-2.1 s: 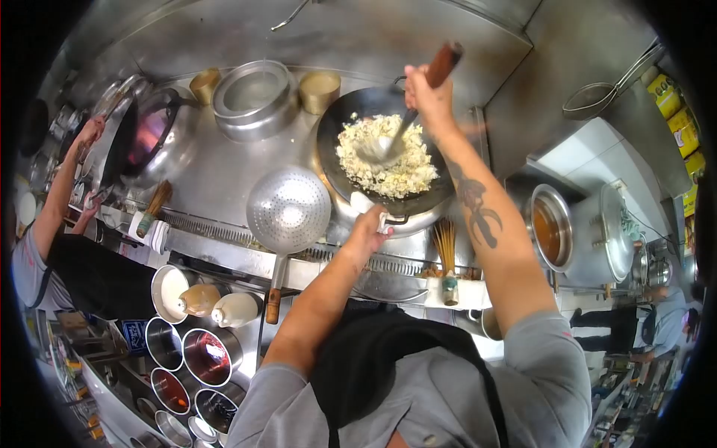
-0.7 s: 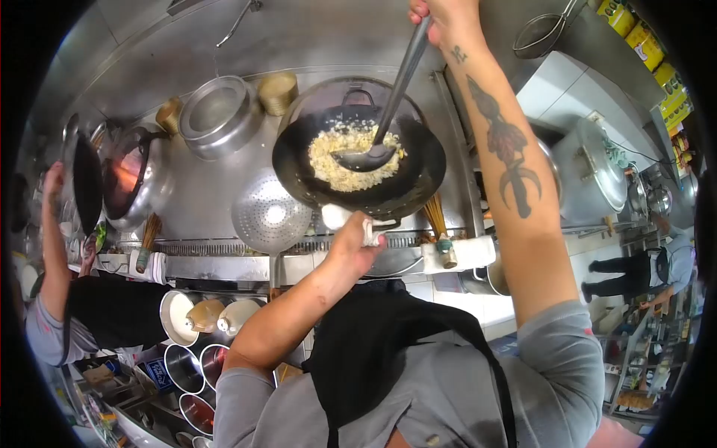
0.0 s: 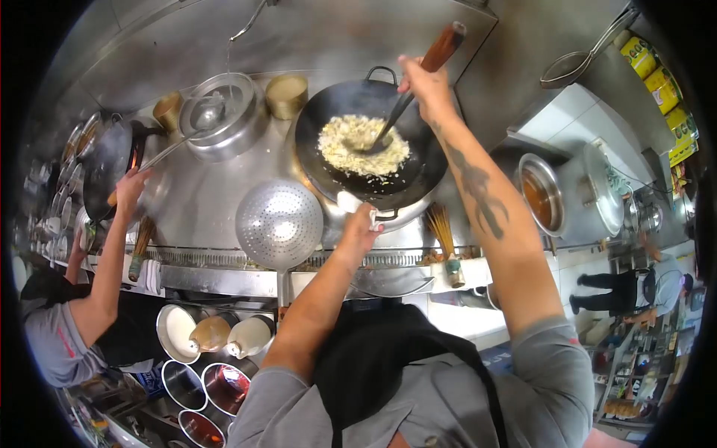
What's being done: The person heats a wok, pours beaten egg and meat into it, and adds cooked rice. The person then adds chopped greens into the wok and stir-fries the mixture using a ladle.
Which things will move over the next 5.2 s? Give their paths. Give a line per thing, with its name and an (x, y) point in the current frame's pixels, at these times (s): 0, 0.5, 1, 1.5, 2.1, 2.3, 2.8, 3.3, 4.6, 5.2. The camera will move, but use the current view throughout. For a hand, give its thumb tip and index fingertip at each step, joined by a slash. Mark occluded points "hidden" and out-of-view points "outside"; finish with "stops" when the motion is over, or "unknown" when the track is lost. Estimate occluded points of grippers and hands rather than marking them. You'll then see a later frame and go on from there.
black wok: (371, 144) (368, 144) (367, 145) (379, 173) (398, 182) (388, 184) (379, 150) (373, 149) (379, 149) (381, 149)
metal ladle with wooden handle: (403, 103) (403, 89) (386, 104) (447, 111) (455, 114) (476, 102) (434, 97) (403, 99) (481, 117) (478, 112)
white cloth: (355, 206) (355, 206) (355, 206) (364, 231) (375, 235) (374, 280) (360, 210) stops
left hand: (372, 208)/(375, 207) (372, 206)/(375, 207) (374, 203)/(376, 204) (386, 226)/(387, 226) (396, 232)/(399, 232) (389, 270)/(392, 269) (374, 206)/(378, 206) stops
right hand: (399, 58)/(406, 70) (405, 28)/(413, 40) (375, 42)/(390, 53) (470, 36)/(476, 47) (471, 34)/(471, 46) (494, 40)/(496, 53) (445, 36)/(445, 50) (406, 50)/(411, 60) (509, 61)/(509, 73) (524, 72)/(521, 80)

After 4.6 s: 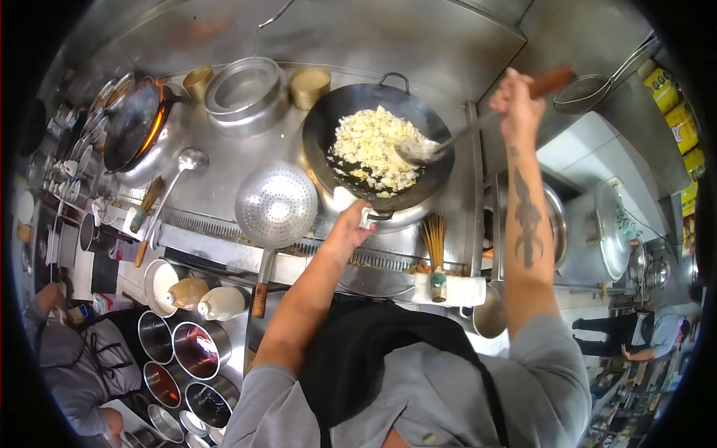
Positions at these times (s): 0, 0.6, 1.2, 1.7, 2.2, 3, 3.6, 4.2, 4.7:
black wok: (379, 148) (380, 148) (376, 146) (378, 147) (378, 148) (382, 165) (382, 152) (376, 145) (374, 146)
metal ladle with wooden handle: (476, 125) (479, 123) (442, 98) (410, 113) (465, 136) (448, 97) (508, 74) (409, 99) (386, 105)
white cloth: (352, 204) (352, 204) (349, 202) (351, 202) (351, 204) (351, 223) (348, 206) (352, 201) (352, 201)
left hand: (369, 202)/(369, 203) (369, 203)/(370, 203) (369, 203)/(370, 204) (369, 203)/(370, 204) (369, 202)/(370, 204) (370, 228)/(375, 229) (365, 208)/(367, 209) stops
right hand: (510, 70)/(510, 83) (531, 87)/(527, 95) (470, 46)/(472, 55) (404, 72)/(413, 81) (486, 89)/(486, 99) outside/(486, 16) (602, 20)/(587, 29) (402, 40)/(410, 49) (399, 60)/(406, 73)

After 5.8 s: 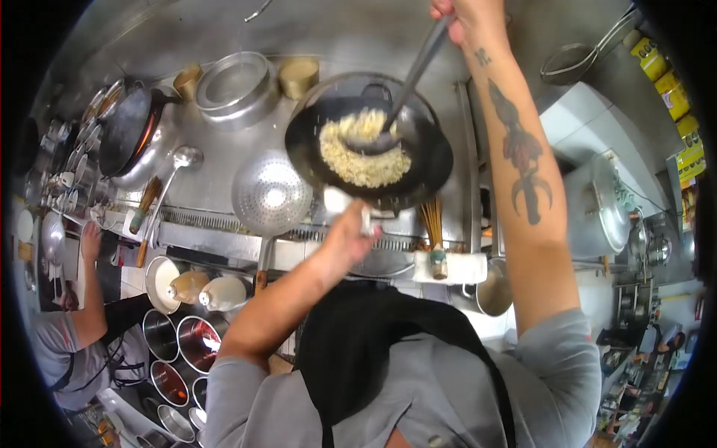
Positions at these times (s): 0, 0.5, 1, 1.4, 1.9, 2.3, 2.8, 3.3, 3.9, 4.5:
black wok: (369, 152) (370, 138) (367, 125) (364, 126) (365, 127) (367, 138) (369, 162) (371, 155) (366, 127) (364, 126)
metal ladle with wooden handle: (420, 65) (479, 43) (394, 67) (388, 80) (390, 104) (423, 96) (427, 63) (425, 85) (402, 70) (385, 84)
white cloth: (345, 205) (339, 201) (344, 182) (344, 181) (345, 180) (349, 193) (343, 258) (344, 242) (344, 182) (344, 181)
left hand: (366, 201)/(370, 202) (355, 202)/(358, 203) (361, 182)/(364, 181) (362, 182)/(363, 182) (361, 182)/(363, 184) (369, 190)/(371, 190) (361, 244)/(363, 247) (358, 242)/(362, 244) (359, 181)/(362, 182) (359, 181)/(361, 182)
right hand: outside outside (418, 17)/(422, 27) (383, 31)/(390, 40) (384, 51)/(393, 60) (439, 53)/(442, 58) outside/(451, 15) (443, 31)/(449, 41) (422, 14)/(427, 27) (374, 29)/(382, 41)

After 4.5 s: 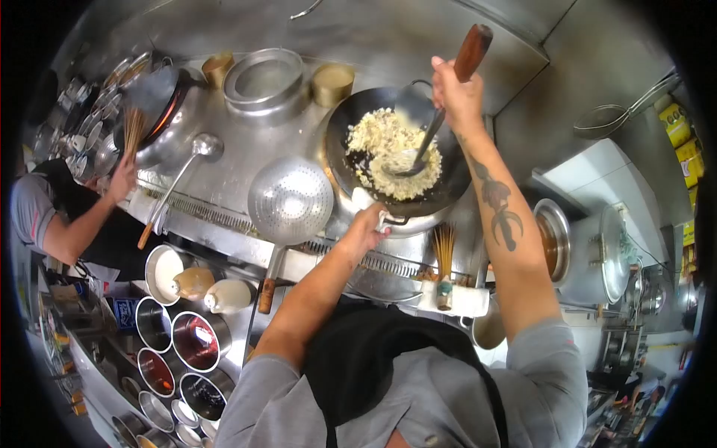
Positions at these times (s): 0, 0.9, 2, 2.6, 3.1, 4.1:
black wok: (398, 151) (397, 151) (397, 184) (401, 176) (399, 152) (396, 151)
metal ladle with wooden handle: (437, 121) (427, 112) (487, 112) (527, 112) (470, 104) (433, 104)
white cloth: (369, 204) (368, 203) (357, 266) (360, 247) (367, 203) (367, 201)
left hand: (384, 206)/(386, 208) (385, 206)/(385, 207) (374, 265)/(376, 265) (375, 247)/(377, 247) (383, 206)/(385, 207) (384, 207)/(384, 208)
right hand: (436, 62)/(442, 76) (421, 51)/(428, 61) (530, 42)/(527, 62) (591, 53)/(588, 72) (511, 51)/(510, 68) (464, 60)/(467, 74)

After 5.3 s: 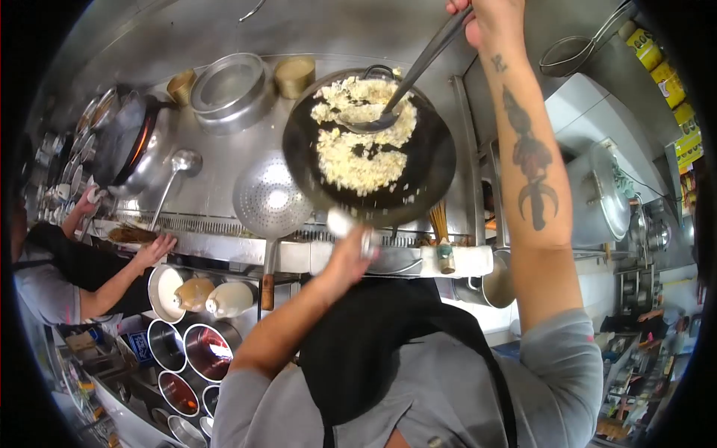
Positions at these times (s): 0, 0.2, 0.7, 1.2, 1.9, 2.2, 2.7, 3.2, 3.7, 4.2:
black wok: (369, 148) (368, 154) (370, 125) (366, 121) (365, 157) (370, 154) (373, 145) (368, 125) (364, 124) (365, 160)
metal ladle with wooden handle: (429, 54) (434, 67) (474, 44) (398, 67) (455, 69) (440, 72) (426, 81) (404, 75) (380, 71) (445, 69)
white cloth: (347, 226) (349, 206) (347, 179) (348, 178) (354, 225) (349, 252) (352, 228) (350, 180) (349, 180) (358, 231)
left hand: (363, 223)/(368, 226) (371, 192)/(373, 194) (364, 180)/(368, 181) (365, 179)/(367, 179) (378, 216)/(383, 216) (364, 245)/(368, 247) (366, 229)/(370, 230) (368, 179)/(371, 178) (367, 179)/(370, 180) (381, 219)/(388, 219)
right hand: outside outside outside (390, 8)/(398, 17) outside/(490, 11) (444, 12)/(459, 26) (442, 25)/(444, 34) (409, 26)/(417, 35) (380, 26)/(388, 40) outside/(473, 10)

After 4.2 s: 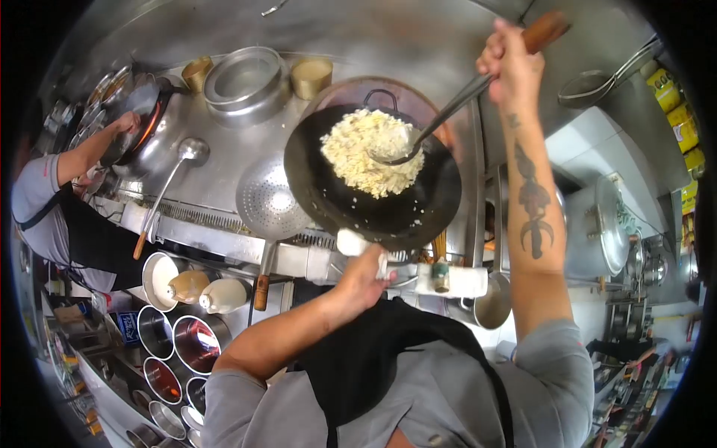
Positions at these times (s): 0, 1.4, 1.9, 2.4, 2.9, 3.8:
black wok: (373, 176) (384, 170) (380, 176) (379, 136) (377, 137) (384, 155)
metal ladle with wooden handle: (466, 95) (460, 138) (493, 99) (419, 91) (394, 101) (449, 96)
white cloth: (358, 246) (354, 252) (352, 263) (358, 191) (357, 191) (350, 212)
left hand: (383, 236)/(390, 237) (371, 250)/(374, 250) (370, 256)/(376, 256) (375, 192)/(378, 192) (376, 190)/(379, 191) (368, 209)/(374, 210)
right hand: (497, 24)/(503, 38) (482, 82)/(489, 103) (531, 40)/(534, 59) (427, 32)/(437, 45) (379, 54)/(391, 62) (498, 5)/(502, 24)

